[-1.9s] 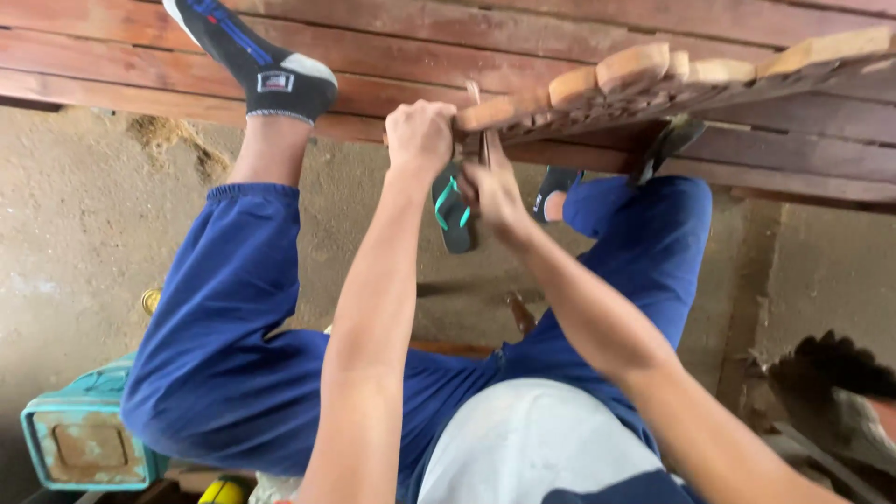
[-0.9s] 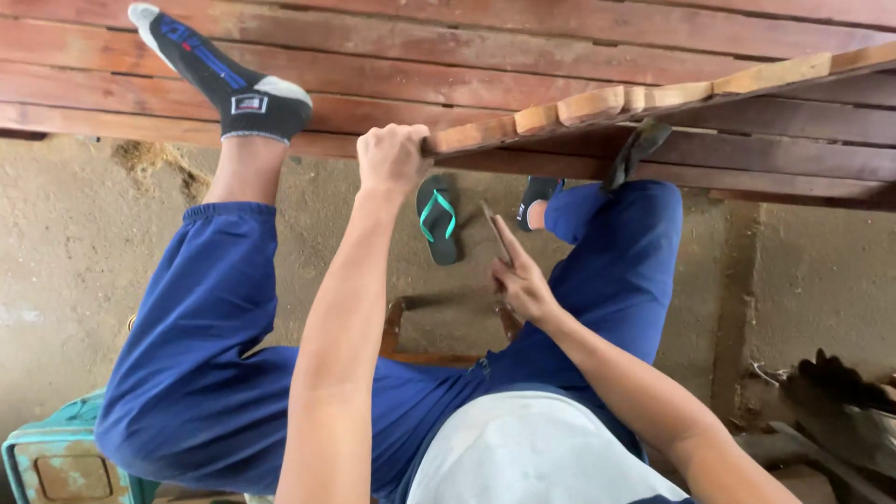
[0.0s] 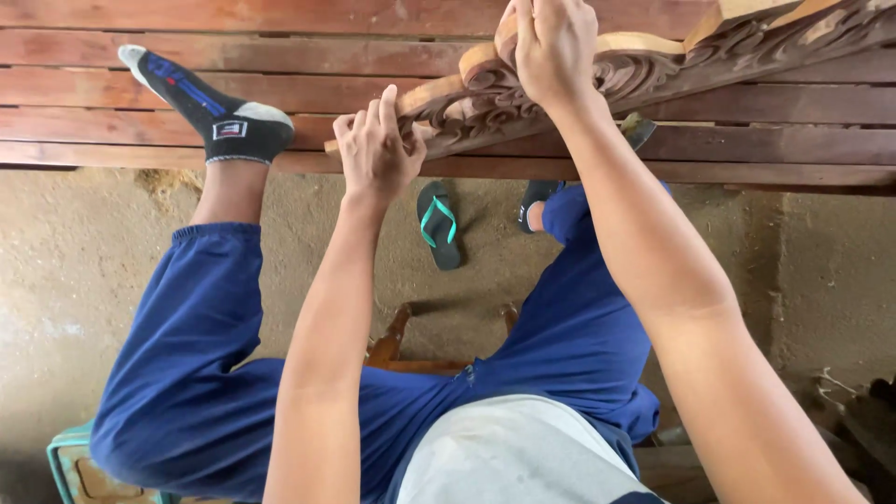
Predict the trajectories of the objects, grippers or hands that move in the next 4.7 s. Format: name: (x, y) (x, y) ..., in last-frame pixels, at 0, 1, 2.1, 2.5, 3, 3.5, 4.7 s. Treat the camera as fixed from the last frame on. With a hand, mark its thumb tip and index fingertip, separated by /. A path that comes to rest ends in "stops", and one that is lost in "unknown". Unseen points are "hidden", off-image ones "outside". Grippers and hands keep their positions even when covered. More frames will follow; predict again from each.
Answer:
carved wooden panel: (651, 67) (599, 91) (463, 119) (466, 119) (463, 114) (451, 121) (467, 127)
folded sandpaper stick: (556, 58) (519, 12) (410, 165) (421, 163) (435, 155) (432, 151) (447, 160)
left hand: (415, 131)/(391, 89) (460, 157)/(444, 137) (419, 187)/(400, 170) (427, 170)/(418, 140) (453, 175)/(426, 132) (447, 157)/(429, 127) (455, 168)/(444, 143)
right hand: outside (509, 12)/outside (468, 41)/(472, 10) (474, 49)/(479, 23) (462, 55)/(472, 28) (448, 56)/(464, 53) (450, 160)/(485, 114)

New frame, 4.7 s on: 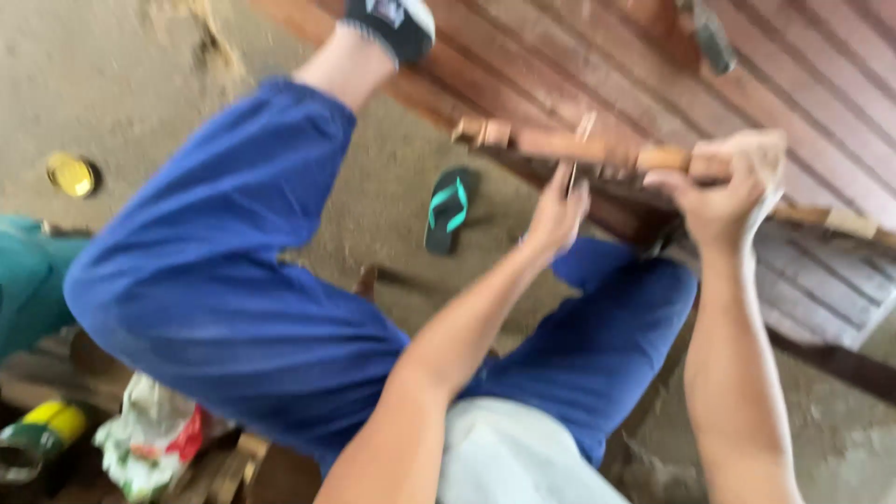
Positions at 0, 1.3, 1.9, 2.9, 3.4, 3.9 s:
carved wooden panel: (679, 164) (684, 166) (697, 171) (677, 180) (841, 235) outside
folded sandpaper stick: (574, 171) (575, 156) (573, 159) (558, 197) (416, 140) (518, 75)
left hand: (582, 183)/(576, 154) (588, 176)/(585, 185) (576, 174)/(571, 200) (562, 219)/(566, 177) (438, 185)/(428, 168) (515, 89)/(520, 70)
right hand: (642, 182)/(699, 162) (644, 182)/(704, 154) (647, 181)/(708, 158) (636, 184)/(698, 162) (693, 204)/(727, 180) (750, 227)/(790, 193)

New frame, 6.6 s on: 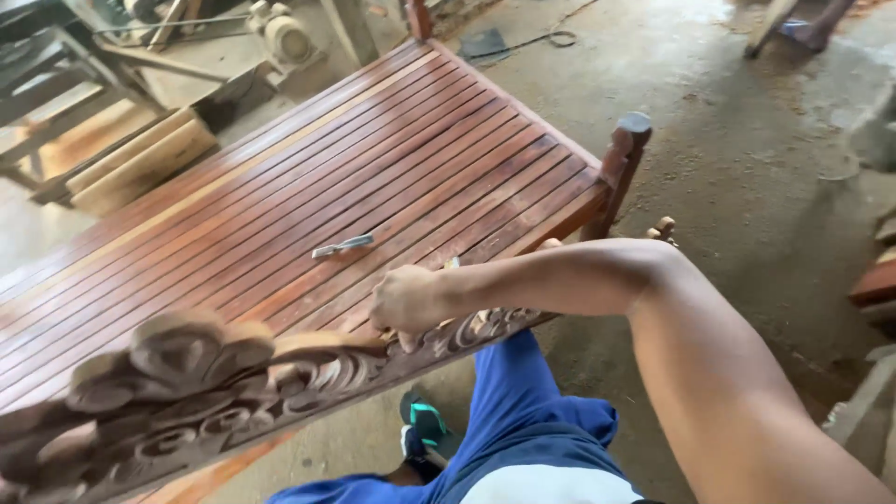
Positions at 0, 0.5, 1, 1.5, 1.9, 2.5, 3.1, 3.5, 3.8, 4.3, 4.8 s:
carved wooden panel: (315, 378) (331, 364) (389, 329) (281, 370) (282, 400) (294, 387) (276, 412) (279, 399) (279, 384) (272, 394) (274, 383)
folded sandpaper stick: hidden hidden hidden (161, 426) (172, 471) (298, 415) (311, 438) (315, 433) (312, 417) (319, 424) (327, 420)
right hand: (411, 353)/(394, 331) (403, 336)/(389, 322) (384, 292)/(411, 292) (432, 252)/(445, 251) (169, 451)/(170, 442) (306, 420)/(296, 406) (316, 438)/(307, 438) (321, 438)/(310, 435) (319, 424)/(315, 422) (327, 425)/(325, 418) (343, 423)/(348, 415)

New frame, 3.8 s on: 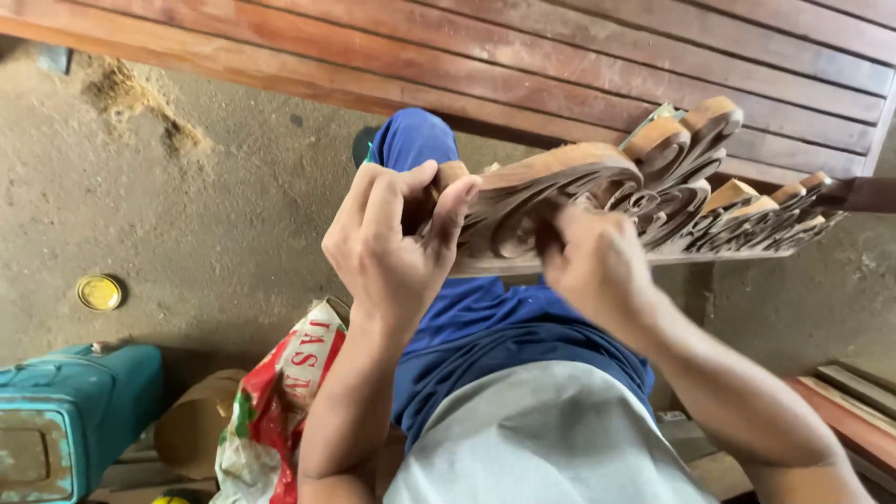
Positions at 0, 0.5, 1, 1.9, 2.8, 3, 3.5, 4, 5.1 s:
carved wooden panel: (658, 207) (630, 206) (648, 193) (680, 176) (589, 194) (579, 192) (593, 203) (562, 216) (575, 217)
folded sandpaper stick: (549, 224) (540, 234) (534, 225) hidden (534, 236) (528, 235) (544, 226) (548, 244) (549, 251)
left hand: (470, 184)/(430, 176) (474, 181)/(430, 172) (478, 175)/(436, 165) (602, 312)/(594, 262) (458, 196)/(416, 169) (452, 195)/(412, 166) (455, 198)/(402, 165) (450, 204)/(402, 177) (460, 199)/(407, 170)
right hand: (554, 243)/(547, 233) (556, 250)/(558, 238) (561, 259)/(572, 254) (580, 322)/(581, 312) (538, 240)/(528, 235) (536, 242)/(525, 225) (557, 245)/(525, 223) (582, 267)/(531, 225) (584, 274)/(527, 221)

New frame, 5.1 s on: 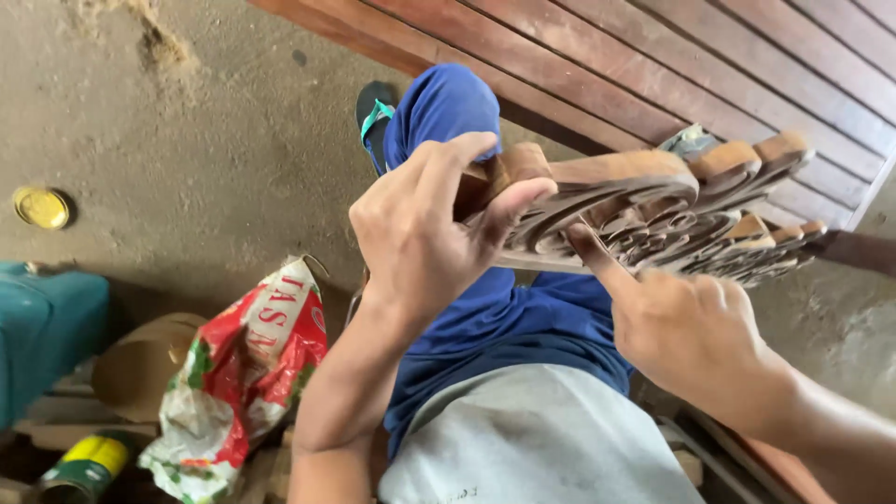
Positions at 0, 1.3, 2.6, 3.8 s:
carved wooden panel: (672, 224) (702, 190) (659, 155) (638, 209)
folded sandpaper stick: (594, 249) (638, 280) (677, 247) (683, 292)
left hand: (548, 182)/(489, 138) (607, 293)/(589, 256) (532, 189)/(474, 119) (530, 198)/(463, 118)
right hand: (625, 279)/(575, 213) (674, 325)/(638, 277) (725, 284)/(702, 247) (712, 322)/(698, 272)

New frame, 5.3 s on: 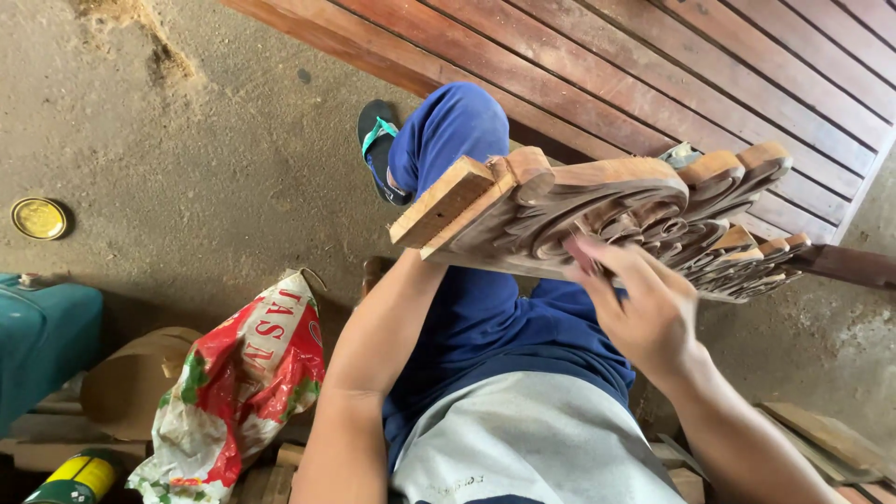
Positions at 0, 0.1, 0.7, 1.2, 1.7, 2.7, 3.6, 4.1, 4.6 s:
carved wooden panel: (658, 224) (659, 221) (659, 205) (667, 183) (641, 214) (685, 209) (692, 176) (710, 178) (686, 196)
folded sandpaper stick: (584, 256) (589, 252) (593, 239) (631, 202) (576, 240) (603, 230) (605, 195) (728, 260) (709, 261)
left hand: (430, 134)/(472, 119) (439, 131)/(477, 114) (482, 129)/(504, 104) (385, 113)/(475, 109) (458, 183)/(465, 155) (487, 153)/(480, 119) (490, 153)/(482, 118) (477, 144)/(475, 125) (635, 282)/(593, 200)
right hand: (569, 264)/(580, 238) (559, 256)/(566, 239) (565, 250)/(573, 245) (640, 232)/(663, 216) (578, 251)/(576, 242) (617, 222)/(631, 232) (609, 213)/(604, 217) (765, 281)/(754, 276) (739, 298)/(755, 287)

